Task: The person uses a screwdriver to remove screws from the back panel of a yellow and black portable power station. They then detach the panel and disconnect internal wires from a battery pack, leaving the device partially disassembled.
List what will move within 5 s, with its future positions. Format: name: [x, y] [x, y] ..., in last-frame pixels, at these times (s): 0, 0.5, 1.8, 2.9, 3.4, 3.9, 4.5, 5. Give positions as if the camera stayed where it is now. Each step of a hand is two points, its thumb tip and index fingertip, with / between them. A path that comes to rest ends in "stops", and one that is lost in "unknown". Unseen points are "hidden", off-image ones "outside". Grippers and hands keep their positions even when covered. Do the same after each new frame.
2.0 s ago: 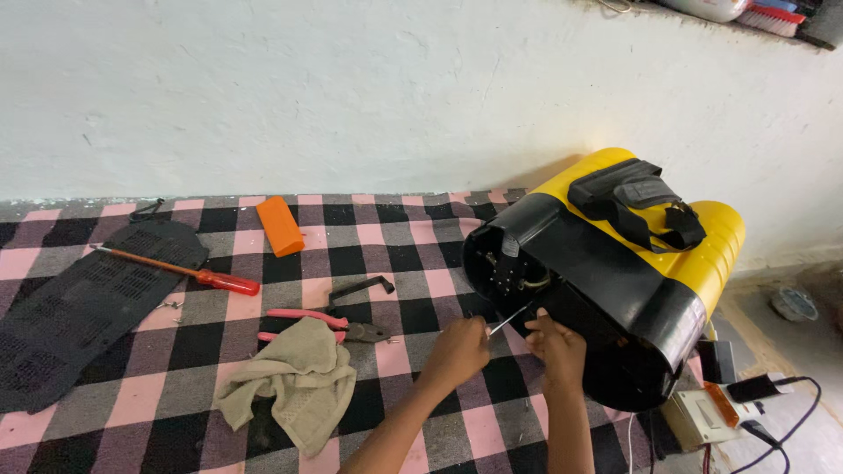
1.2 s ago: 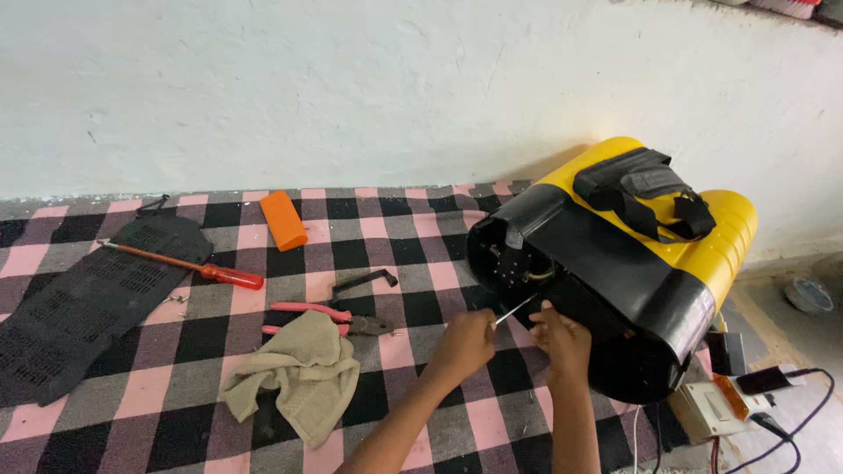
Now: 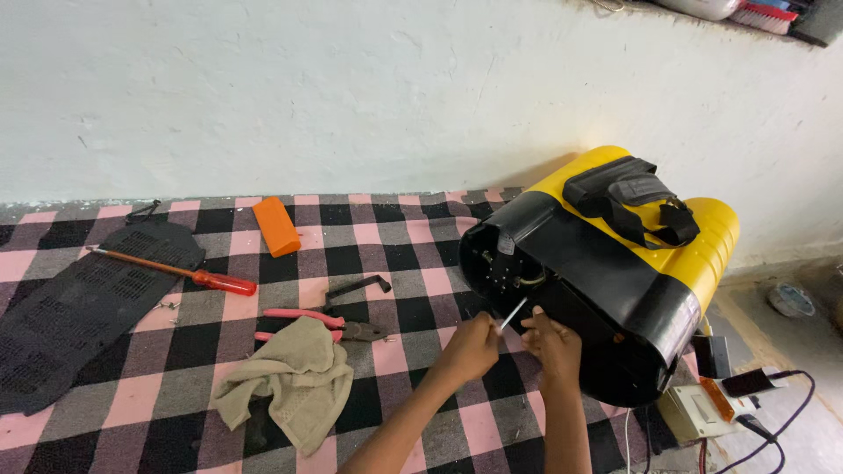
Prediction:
green-handled screwdriver: [501, 328] [499, 310] [490, 324] [492, 369] [492, 356] [369, 302] [286, 313] [328, 335]
black metal bracket: hidden hidden [515, 322] [524, 325] [529, 321] hidden hidden [289, 310]
left hand: [498, 337]/[492, 336] [524, 302]/[524, 312] [507, 313]/[507, 325] [504, 393]/[497, 386] [519, 360]/[511, 371] [386, 284]/[389, 296] [291, 291]/[303, 302] [318, 318]/[348, 322]
right hand: [536, 309]/[524, 323] [539, 307]/[528, 321] [516, 335]/[520, 325] [529, 339]/[524, 336] [528, 343]/[524, 337] [458, 344]/[455, 332] [408, 369]/[406, 359] [348, 403]/[359, 378]

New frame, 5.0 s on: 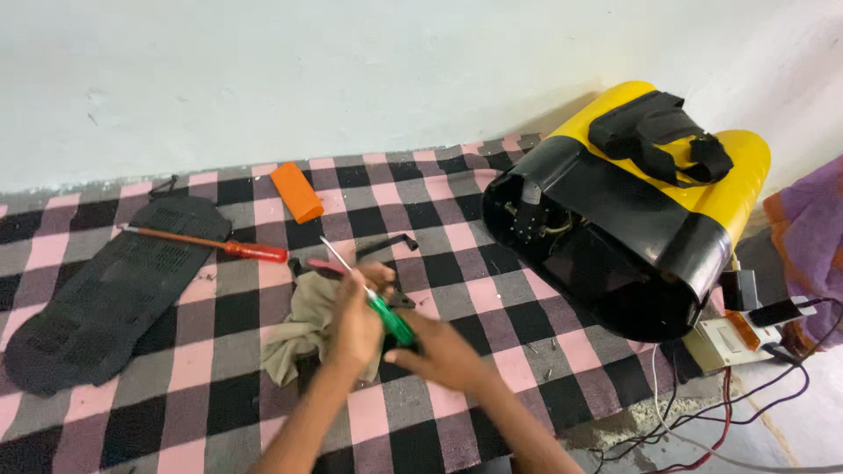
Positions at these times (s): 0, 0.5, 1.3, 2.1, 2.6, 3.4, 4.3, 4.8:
green-handled screwdriver: [367, 291] [494, 249] [473, 274] [450, 296] [446, 295] [445, 292] [399, 313] [404, 396]
black battery pack: [589, 261] [589, 261] [615, 255] [587, 253] [583, 257] [620, 277] [573, 288] [513, 294]
pink-handled pliers: [337, 269] [352, 269] [366, 277] stops
left hand: [357, 275]/[385, 277] [414, 310]/[400, 277] [639, 288]/[579, 222] [602, 310]/[552, 255] [599, 312]/[542, 258] [636, 327]/[606, 238] [561, 329]/[570, 222] [484, 332]/[497, 245]
right hand: [393, 352]/[401, 329] [474, 286]/[478, 288] [465, 287]/[481, 296] [465, 300]/[469, 293] [461, 301]/[463, 294] [461, 302]/[465, 298] [442, 324]/[436, 296] [412, 407]/[416, 395]

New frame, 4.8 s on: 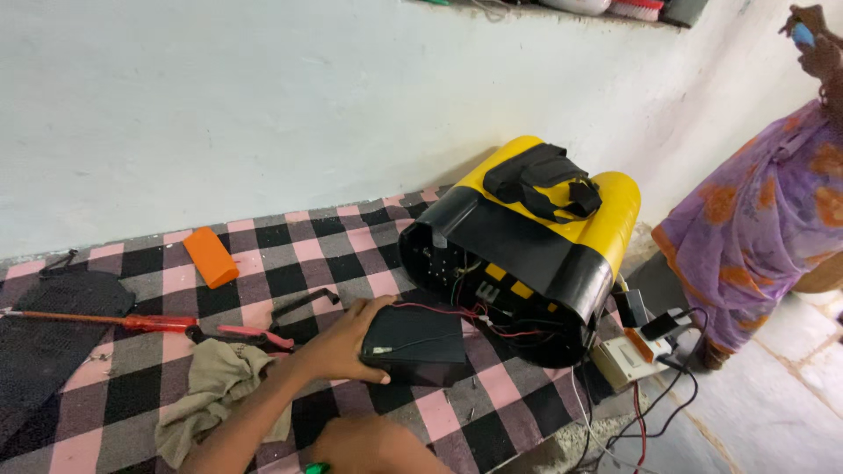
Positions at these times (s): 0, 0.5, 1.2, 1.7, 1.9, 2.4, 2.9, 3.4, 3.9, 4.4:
green-handled screwdriver: [315, 467] [492, 295] [494, 327] [489, 330] [492, 332] [492, 331] [470, 335] [454, 335] [452, 339] [552, 352]
black battery pack: [416, 342] [408, 336] [413, 341] [413, 341] [413, 341] [413, 341] [384, 337] [368, 335] stops
pink-handled pliers: [270, 340] [270, 340] [270, 340] [221, 340] [204, 340] stops
black wire with connector: [419, 342] [419, 342] [422, 338] [422, 341] [423, 344] [423, 340] [431, 360] [431, 319] stops
thin red wire: [458, 312] [458, 312] [458, 312] [458, 312] [458, 312] [458, 312] [458, 312] [458, 312] [458, 312] [457, 341]
left hand: [387, 385]/[395, 297] [386, 378]/[366, 293] [367, 391]/[347, 324] [288, 344]/[291, 325] [325, 354]/[316, 343] [317, 328]/[296, 306] [369, 382]/[331, 301] [354, 380]/[320, 301] stops
right hand: outside/[329, 464] [477, 307]/[480, 311] [466, 335]/[468, 330] [467, 338]/[471, 333] [469, 343]/[476, 338] [475, 346]/[480, 349] [444, 343]/[451, 342] [426, 338]/[438, 342] [425, 341]/[434, 343] [520, 337]/[531, 340]

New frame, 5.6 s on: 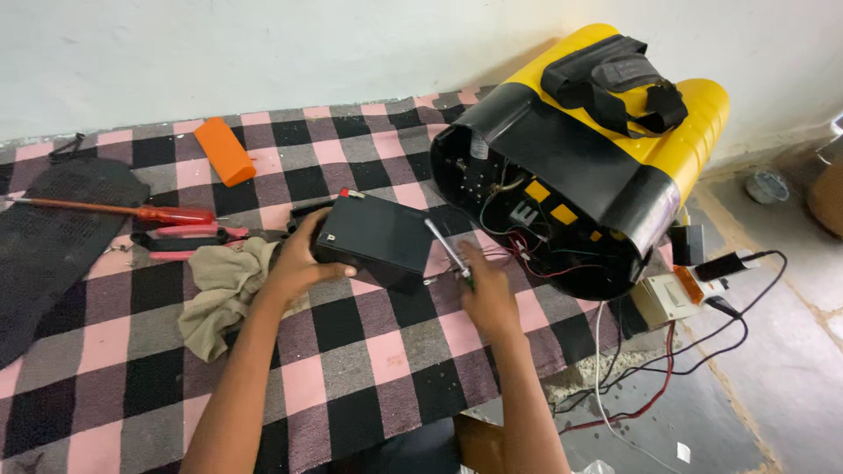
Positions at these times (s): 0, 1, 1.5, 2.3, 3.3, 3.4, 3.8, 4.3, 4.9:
green-handled screwdriver: [454, 258] [504, 253] [592, 260] [661, 295] [669, 320] [690, 316] [697, 322] [681, 321] [671, 314]
black battery pack: [374, 241] [377, 244] [378, 244] [375, 246] [379, 245] [378, 244] [376, 244] [388, 245] [428, 248]
thin red wire: [516, 254] [480, 262] [522, 261] [552, 269] [561, 267] [559, 267] [560, 263] [558, 268] [553, 261]
left hand: [357, 277]/[334, 209] [358, 284]/[334, 214] [359, 283]/[337, 211] [358, 284]/[336, 213] [362, 283]/[334, 217] [361, 281]/[334, 216] [365, 278]/[336, 216] [377, 274]/[339, 223] [399, 289]/[369, 241]
right hand: [466, 283]/[465, 245] [481, 264]/[485, 252] [552, 249]/[559, 244] [630, 280]/[642, 282] [672, 289]/[681, 302] [669, 286]/[683, 296] [669, 290]/[685, 298] [669, 285]/[683, 306] [662, 283]/[675, 300]

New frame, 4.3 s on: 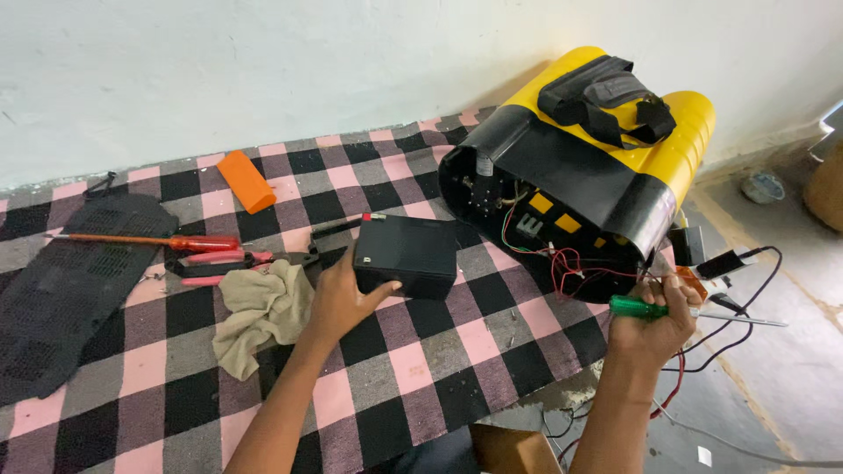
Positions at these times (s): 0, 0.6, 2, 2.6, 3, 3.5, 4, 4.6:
green-handled screwdriver: [688, 312] [678, 306] [516, 297] [518, 299] [507, 280] [499, 287] [500, 285] [511, 272]
black battery pack: [406, 255] [442, 257] [462, 268] [459, 267] [460, 266] [464, 265] [459, 267] [468, 261]
black wire with connector: hidden hidden [477, 275] [478, 264] [460, 278] [452, 287] [457, 293] [480, 288]
thin red wire: [568, 269] [564, 262] [582, 280] stops
left hand: [397, 283]/[359, 236] [418, 296]/[387, 252] [439, 320]/[416, 273] [438, 318]/[416, 274] [439, 318]/[416, 275] [440, 321]/[415, 267] [447, 326]/[409, 246] [483, 319]/[423, 269]
right hand: [674, 279]/[688, 298] [667, 278]/[681, 293] [482, 273]/[490, 274] [489, 269]/[490, 259] [469, 286]/[466, 274] [466, 294]/[458, 281] [463, 296]/[462, 285] [487, 283]/[479, 280]

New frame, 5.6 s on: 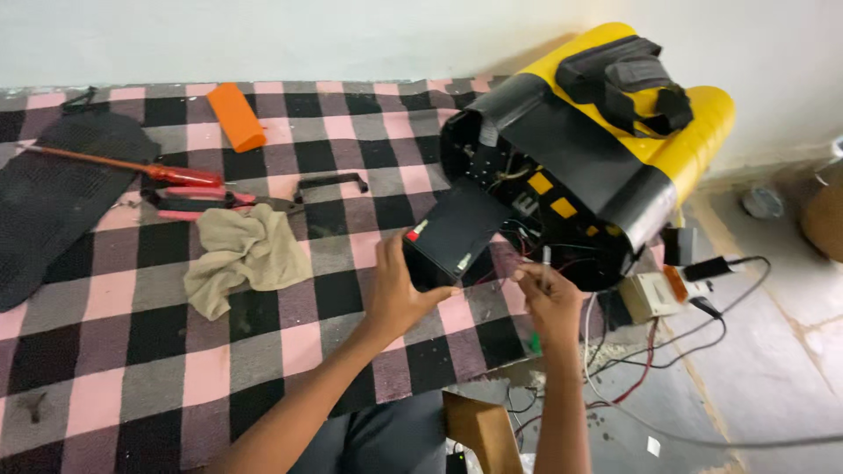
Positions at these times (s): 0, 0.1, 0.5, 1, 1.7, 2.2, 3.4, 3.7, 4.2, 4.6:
green-handled screwdriver: [541, 298] [536, 293] [536, 308] [539, 309] [509, 307] [524, 295] [509, 263] [511, 262] [532, 267] [536, 267]
thin red wire: [506, 270] [506, 272] [508, 266] [505, 266] [518, 246] [510, 222] [515, 226] [516, 227] [481, 193] [470, 221]
left hand: [454, 293]/[405, 228] [454, 292]/[403, 231] [460, 248]/[455, 240] [517, 233]/[518, 219] [497, 176]/[494, 183] [404, 209]/[404, 211] [501, 222]/[511, 223] [501, 231]/[511, 224] [444, 162]/[445, 159] [432, 204]/[432, 198]
right hand: [521, 275]/[519, 268] [519, 278]/[518, 275] [536, 285]/[530, 280] [524, 282]/[526, 283] [480, 310]/[477, 288] [495, 282]/[498, 276] [508, 230]/[526, 230] [511, 227]/[527, 229] [531, 229]/[537, 232] [535, 229]/[537, 231]

